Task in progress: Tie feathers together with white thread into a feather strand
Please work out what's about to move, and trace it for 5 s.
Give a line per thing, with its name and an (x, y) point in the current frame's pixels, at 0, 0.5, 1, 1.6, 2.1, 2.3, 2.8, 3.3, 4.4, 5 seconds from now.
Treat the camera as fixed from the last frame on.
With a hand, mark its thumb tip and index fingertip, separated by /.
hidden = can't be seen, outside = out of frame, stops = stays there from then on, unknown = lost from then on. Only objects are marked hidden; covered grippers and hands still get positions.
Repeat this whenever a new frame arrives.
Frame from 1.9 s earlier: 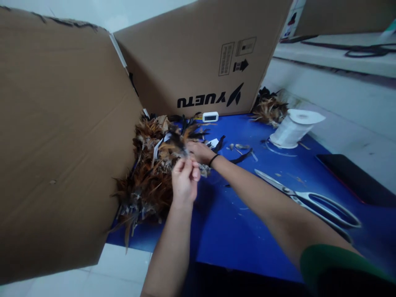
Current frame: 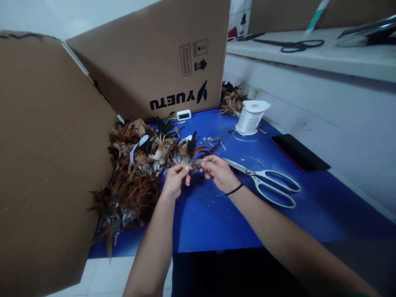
left hand: (190, 166)/(190, 169) (183, 164)/(182, 167) (184, 164)/(184, 167) (188, 165)/(188, 167) (193, 168)/(193, 170) (194, 168)/(194, 170) (192, 165)/(192, 169) (197, 167)/(198, 173) stops
right hand: (201, 163)/(205, 161) (203, 173)/(200, 167) (207, 165)/(208, 164) (196, 174)/(199, 173) (194, 176)/(198, 175) (193, 177)/(198, 176) (197, 170)/(202, 173) (200, 165)/(203, 161) (200, 166)/(199, 164) (215, 152)/(213, 152)

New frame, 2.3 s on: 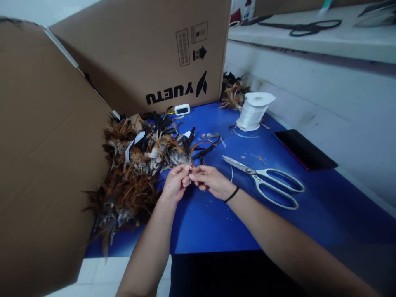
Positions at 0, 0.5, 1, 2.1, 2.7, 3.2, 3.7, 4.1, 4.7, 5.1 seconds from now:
right hand: (190, 177)/(195, 175) (193, 169)/(199, 172) (197, 165)/(201, 160) (197, 165)/(197, 163) (213, 151)/(211, 150) (199, 166)/(194, 164) (195, 179)/(190, 183) (193, 184)/(187, 186) (190, 174)/(196, 178) (201, 161)/(204, 163)

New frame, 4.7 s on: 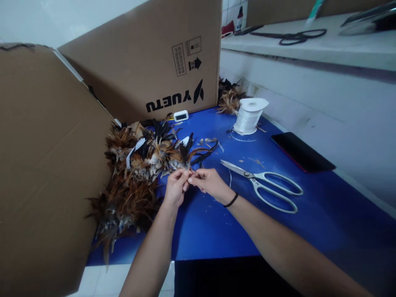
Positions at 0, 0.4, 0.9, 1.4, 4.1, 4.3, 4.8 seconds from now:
small bunch of brown feathers: (183, 161) (179, 162) (187, 165) (188, 165) (150, 157) (144, 158) (132, 160)
left hand: (189, 171)/(190, 174) (186, 173)/(186, 176) (193, 181)/(191, 183) (194, 182)/(194, 185) (156, 166)/(162, 167) (150, 166)/(156, 168) (139, 168)/(145, 166)
right hand: (188, 179)/(194, 183) (198, 167)/(201, 169) (197, 172)/(197, 171) (196, 174)/(196, 173) (183, 172)/(181, 172) (182, 172)/(180, 170) (175, 169)/(175, 166)

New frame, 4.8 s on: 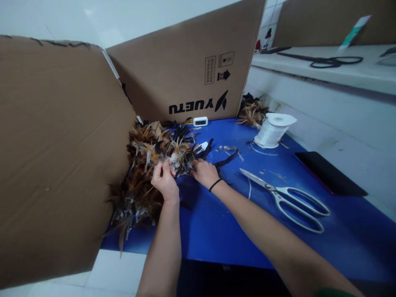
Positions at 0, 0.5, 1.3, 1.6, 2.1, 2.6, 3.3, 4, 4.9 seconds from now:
small bunch of brown feathers: (161, 153) (161, 153) (166, 154) (174, 152) (197, 159) (201, 159) (201, 159) (203, 159) hidden
left hand: (166, 161)/(171, 161) (166, 161)/(170, 162) (170, 161)/(174, 162) (178, 161)/(181, 162) (191, 168)/(194, 165) (197, 171)/(199, 169) stops
right hand: (194, 170)/(193, 167) (181, 174)/(184, 172) (195, 174)/(197, 170) (201, 174)/(201, 168) (208, 168)/(208, 165) (208, 161)/(207, 159) (209, 163)/(206, 162) (210, 161)/(209, 161) (238, 172)/(234, 173)

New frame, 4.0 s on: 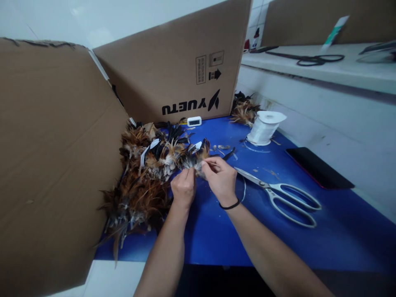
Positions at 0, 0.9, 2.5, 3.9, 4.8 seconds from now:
small bunch of brown feathers: (197, 160) hidden (203, 171) (220, 159) (225, 161)
short piece of white thread: (244, 190) (244, 190) (244, 190) (268, 210) (264, 206)
right hand: (204, 162)/(203, 162) (232, 172)/(229, 173) (262, 171)/(255, 170) (230, 175)/(229, 178) (229, 176)/(228, 179)

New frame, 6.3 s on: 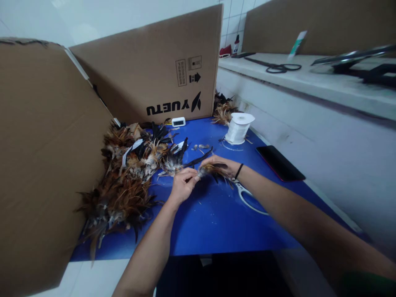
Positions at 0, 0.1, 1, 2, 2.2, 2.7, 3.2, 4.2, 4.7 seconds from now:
small bunch of brown feathers: (210, 169) (204, 166) (202, 163) (202, 158) stops
short piece of white thread: hidden hidden (192, 177) hidden hidden (208, 190) stops
left hand: (199, 177)/(202, 182) (196, 173)/(198, 178) (193, 173)/(195, 176) (194, 175)/(198, 172) (195, 175)/(198, 172) (193, 170)/(195, 169) (194, 172)/(192, 171) (193, 174)/(193, 175) (198, 173)/(191, 171)
right hand: (200, 164)/(200, 168) (199, 168)/(199, 171) (198, 169)/(199, 170) (198, 170)/(201, 178) (199, 171)/(202, 179) (199, 170)/(200, 177) (198, 170)/(200, 177) (196, 169)/(200, 177) (197, 168)/(205, 177)

